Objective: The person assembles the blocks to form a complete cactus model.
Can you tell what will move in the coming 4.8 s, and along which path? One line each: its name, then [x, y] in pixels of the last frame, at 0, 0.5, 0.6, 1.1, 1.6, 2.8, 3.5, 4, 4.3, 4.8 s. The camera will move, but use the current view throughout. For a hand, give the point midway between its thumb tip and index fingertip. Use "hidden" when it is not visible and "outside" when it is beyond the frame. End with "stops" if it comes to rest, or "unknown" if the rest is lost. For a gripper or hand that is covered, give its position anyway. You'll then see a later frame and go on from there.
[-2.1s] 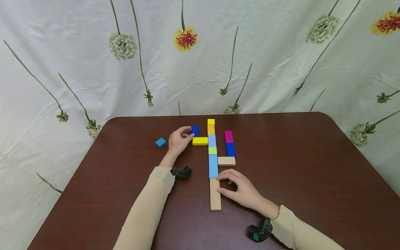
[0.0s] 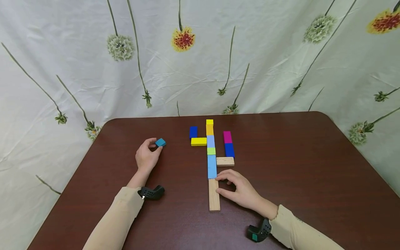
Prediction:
small teal block: [161, 142] [166, 138] [167, 136] [177, 129] [182, 125] [189, 123] [191, 123] [193, 124] stops
left hand: [152, 142] [156, 137] [158, 135] [167, 128] [172, 124] [180, 122] [181, 123] stops

